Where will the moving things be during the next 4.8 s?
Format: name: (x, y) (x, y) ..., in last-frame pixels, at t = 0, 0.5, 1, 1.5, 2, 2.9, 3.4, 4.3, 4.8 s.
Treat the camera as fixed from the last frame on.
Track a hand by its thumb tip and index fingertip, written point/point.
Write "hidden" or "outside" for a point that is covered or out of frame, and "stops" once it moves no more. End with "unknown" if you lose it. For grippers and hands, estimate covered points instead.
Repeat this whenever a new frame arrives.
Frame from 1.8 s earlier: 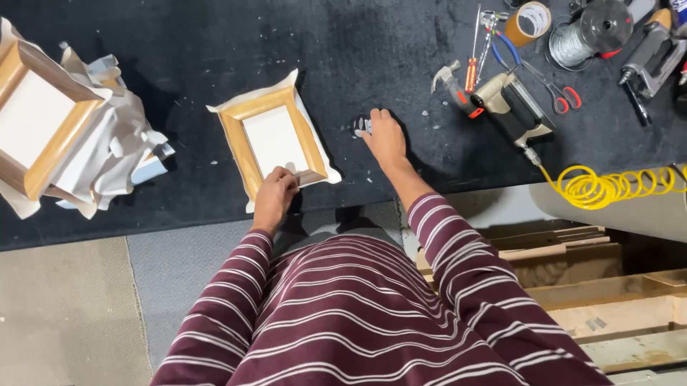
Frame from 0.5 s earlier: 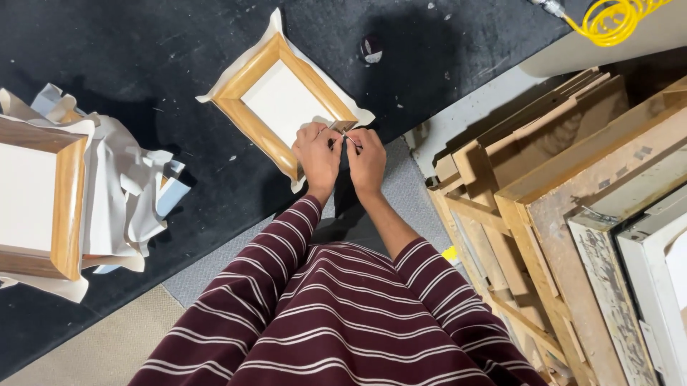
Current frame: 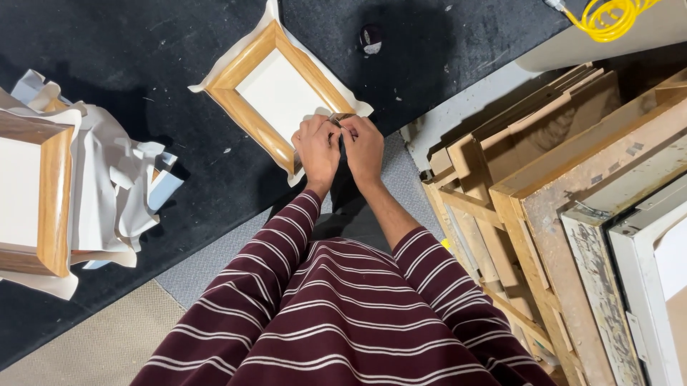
small razor blade: (337, 122) (343, 126) (340, 125) (333, 142) (319, 154) (300, 173) (302, 171) (302, 174) (317, 169)
thin white canvas strip: hidden hidden hidden (333, 131) (319, 138) (306, 138) (308, 141) (315, 128) (320, 125)
left hand: (339, 131)/(337, 138) (339, 131)/(334, 135) (340, 132)/(334, 135) (335, 127)/(330, 128) (325, 120)/(321, 122) (308, 107)/(302, 109) (307, 142)/(302, 142) (309, 143)/(300, 145) (315, 141)/(305, 141)
right hand: (343, 129)/(341, 125) (346, 133)/(350, 126) (342, 130)/(347, 126) (331, 144)/(334, 137) (318, 156)/(320, 149) (300, 176)/(302, 171) stops

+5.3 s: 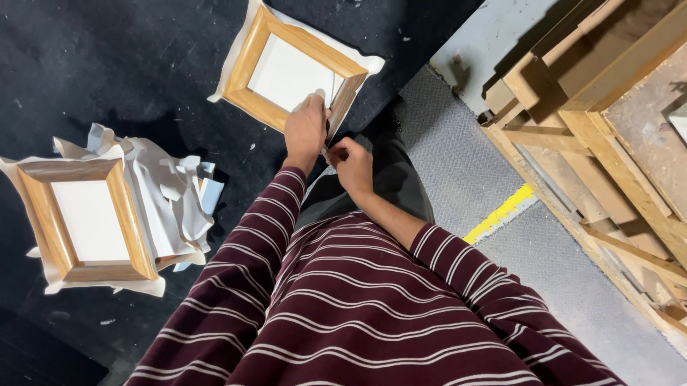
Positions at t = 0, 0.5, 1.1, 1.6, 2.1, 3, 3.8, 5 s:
small wooden frame with white canvas: (294, 76) (310, 72) (316, 61) (304, 53) (326, 66) (338, 67) (337, 63) (342, 66)
small razor blade: (351, 132) (366, 123) (387, 101) (379, 75) (407, 87) (414, 88) (407, 89) (376, 110)
thin white canvas strip: (332, 94) (362, 61) (398, 53) (388, 21) (404, 22) (425, 39) (424, 33) (410, 42)
left hand: (331, 110)/(322, 112) (364, 81)/(356, 82) (389, 58)/(393, 55) (381, 28)/(382, 29) (400, 35)/(395, 42) (426, 37)/(423, 33) (425, 30)/(421, 28) (422, 17)/(416, 14)
right hand: (326, 157)/(328, 151) (367, 129)/(370, 125) (387, 106)/(390, 102) (382, 83)/(383, 77) (404, 89)/(406, 79) (411, 88)/(413, 83) (406, 98)/(411, 91) (380, 114)/(381, 112)

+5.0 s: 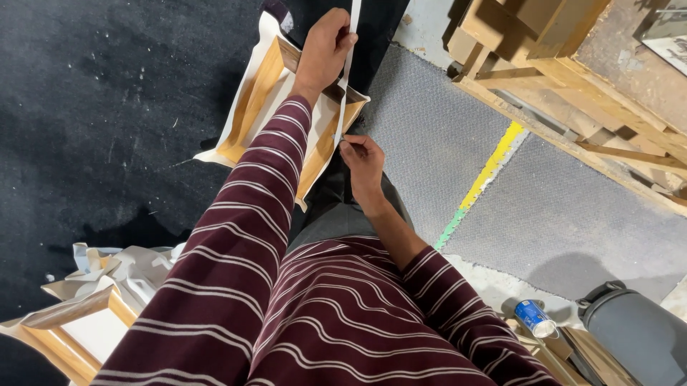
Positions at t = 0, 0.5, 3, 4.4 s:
small wooden frame with white canvas: (288, 113) (289, 113) (298, 118) (283, 148)
small razor blade: (338, 139) (332, 146) hidden (346, 114)
thin white canvas strip: (348, 64) (345, 70) (324, 62) (303, 23)
left hand: (351, 35)/(343, 37) (352, 30)/(343, 34) (336, 69)/(337, 40) (344, 109)/(344, 105)
right hand: (343, 142)/(344, 139) (338, 151)/(338, 147) (309, 197)/(309, 191) (351, 117)/(348, 110)

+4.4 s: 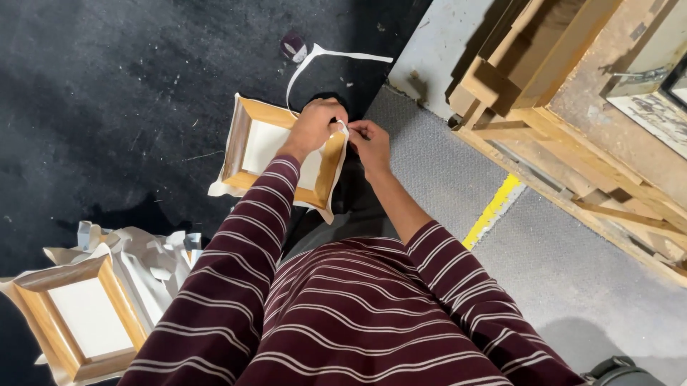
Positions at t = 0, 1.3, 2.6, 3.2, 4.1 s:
small razor blade: (345, 129) (342, 136) (342, 149) (332, 169) hidden
long white canvas strip: hidden (343, 128) (343, 128) (339, 133) (336, 147)
left hand: (344, 127)/(345, 123) (346, 123)/(343, 117) (345, 121)/(343, 116) (338, 118)/(338, 119) (337, 115)/(335, 117)
right hand: (349, 132)/(347, 125) (348, 139)/(348, 133) (344, 152)/(345, 147) (337, 170)/(334, 169) (332, 203)/(330, 206)

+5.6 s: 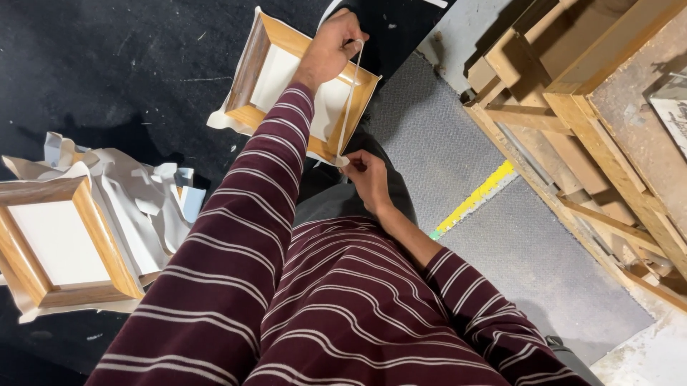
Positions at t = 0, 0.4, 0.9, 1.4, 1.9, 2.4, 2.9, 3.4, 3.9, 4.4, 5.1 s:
small wooden frame with white canvas: (301, 88) (300, 87) (291, 92) (303, 113) (297, 108) (295, 107) (294, 107) (295, 107) (307, 91) stops
small razor blade: hidden hidden hidden hidden hidden (368, 88) hidden hidden hidden (341, 139) (336, 158)
long white canvas strip: (350, 102) (350, 98) (329, 55) (344, 74) (301, 52) (295, 54) (295, 53) (300, 53) (360, 33) (362, 33) (350, 20)
left hand: (362, 41)/(358, 44) (358, 38)/(355, 42) (299, 65)/(297, 33) (326, 77)/(318, 21) (366, 80)/(366, 75) (363, 80)/(360, 73) (363, 76)/(360, 69) (360, 68)/(359, 68) (359, 28)/(358, 29) (355, 27)/(354, 25) (342, 17)/(341, 15)
right hand: (341, 164)/(341, 163) (340, 165)/(341, 167) (350, 151)/(349, 146) (384, 98)/(384, 89) (374, 87)/(372, 79) (371, 92)/(373, 80) (360, 106)/(362, 102) (341, 131)/(343, 131) (354, 105)/(357, 105) (347, 141)/(347, 140) (338, 161)/(339, 162)

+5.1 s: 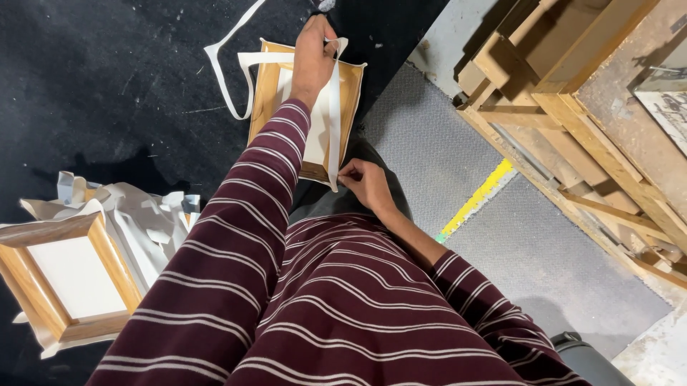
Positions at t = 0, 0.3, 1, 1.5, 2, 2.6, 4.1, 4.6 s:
small wooden frame with white canvas: (306, 113) (305, 111) (307, 112) (303, 112) (304, 112) (307, 97) (299, 97) (298, 97)
small razor blade: (336, 175) hidden hidden hidden (343, 178) (387, 135) (377, 124) (380, 122)
long white canvas strip: (339, 45) (337, 43) (331, 39) (334, 41) (332, 39) (279, 32) (259, 30) (259, 32)
left hand: (331, 42)/(330, 41) (329, 39)/(328, 38) (324, 35)/(324, 37) (326, 37)/(326, 37) (321, 34)/(322, 36) (282, 59)/(288, 29) (376, 117)/(374, 112) (375, 113)/(372, 109)
right hand: (338, 177)/(339, 178) (337, 178)/(338, 178) (338, 181)/(340, 180) (336, 181)/(336, 181) (350, 180)/(350, 178) (386, 140)/(383, 136) (383, 129)/(379, 118) (383, 128)/(381, 119)

